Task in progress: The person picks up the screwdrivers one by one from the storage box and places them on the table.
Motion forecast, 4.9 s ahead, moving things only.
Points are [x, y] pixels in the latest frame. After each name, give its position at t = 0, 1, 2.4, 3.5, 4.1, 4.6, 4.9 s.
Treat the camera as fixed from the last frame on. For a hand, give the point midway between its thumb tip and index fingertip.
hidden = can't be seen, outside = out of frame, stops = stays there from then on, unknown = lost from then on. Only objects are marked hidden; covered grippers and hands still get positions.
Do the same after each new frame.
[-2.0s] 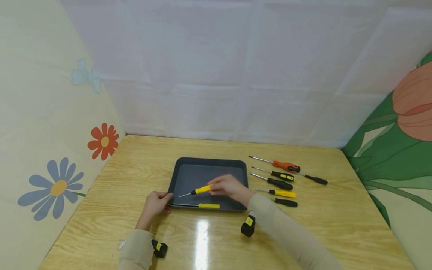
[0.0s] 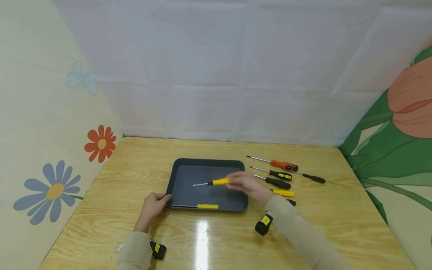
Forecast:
yellow screwdriver with black collar: [214, 182] [227, 178] [254, 174] [279, 175] [293, 177] [301, 180] [306, 183]
right hand: [229, 181] [243, 177] [271, 173] [299, 176] [316, 179] [324, 183] [329, 185]

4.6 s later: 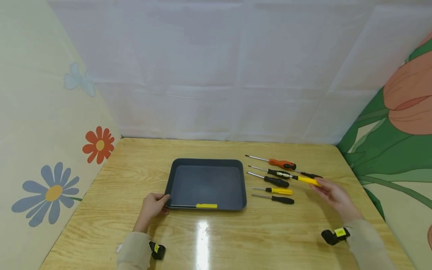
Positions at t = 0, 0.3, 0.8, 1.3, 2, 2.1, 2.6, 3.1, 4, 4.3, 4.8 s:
yellow screwdriver with black collar: [299, 178] [303, 181] [305, 183] [307, 186] [309, 185] [308, 185] [306, 184] [306, 188] stops
right hand: [322, 181] [326, 183] [329, 187] [328, 189] [327, 189] [327, 189] [328, 188] [335, 185] [323, 178] [316, 178] [306, 178]

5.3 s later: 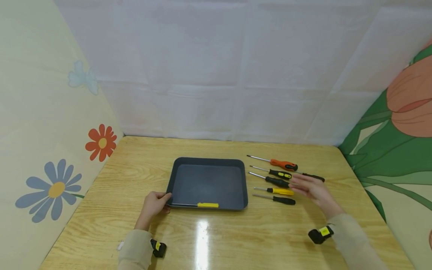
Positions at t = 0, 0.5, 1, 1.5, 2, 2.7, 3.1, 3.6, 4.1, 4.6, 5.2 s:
right hand: [298, 178] [292, 177] [279, 179] [270, 179] [262, 180] [252, 182] [244, 183] [237, 185] [230, 189] [226, 192] [222, 195]

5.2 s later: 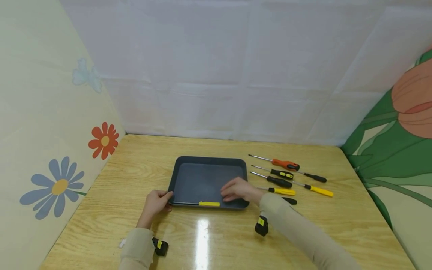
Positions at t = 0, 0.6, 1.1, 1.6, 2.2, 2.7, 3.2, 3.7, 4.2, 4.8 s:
long all-yellow-handled screwdriver: [200, 203] [200, 203] [200, 203] [200, 203] [199, 203] [198, 205] [201, 204] [203, 197] [205, 194] [207, 191]
right hand: [223, 195] [218, 200] [217, 199] [216, 203] [216, 203] [213, 208] [215, 206] [216, 197] [219, 193] [221, 190]

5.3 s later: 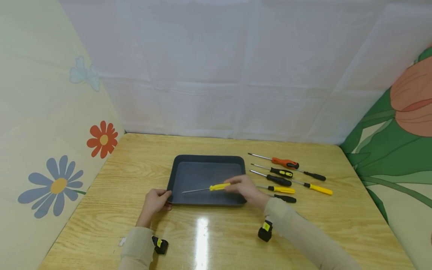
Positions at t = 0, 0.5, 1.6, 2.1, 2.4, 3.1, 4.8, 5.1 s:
long all-yellow-handled screwdriver: [211, 188] [219, 187] [240, 183] [252, 180] [257, 180] [272, 182] [301, 191] [305, 192]
right hand: [226, 188] [235, 186] [259, 184] [270, 182] [275, 181] [291, 183] [322, 196] [327, 198]

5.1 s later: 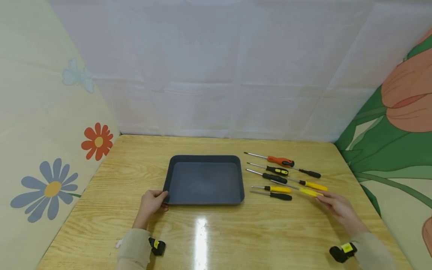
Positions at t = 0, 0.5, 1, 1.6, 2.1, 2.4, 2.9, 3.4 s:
long all-yellow-handled screwdriver: [300, 190] [306, 192] [309, 195] stops
right hand: [322, 195] [327, 197] [331, 200] [330, 200] [331, 200] [332, 198] [331, 191] unknown

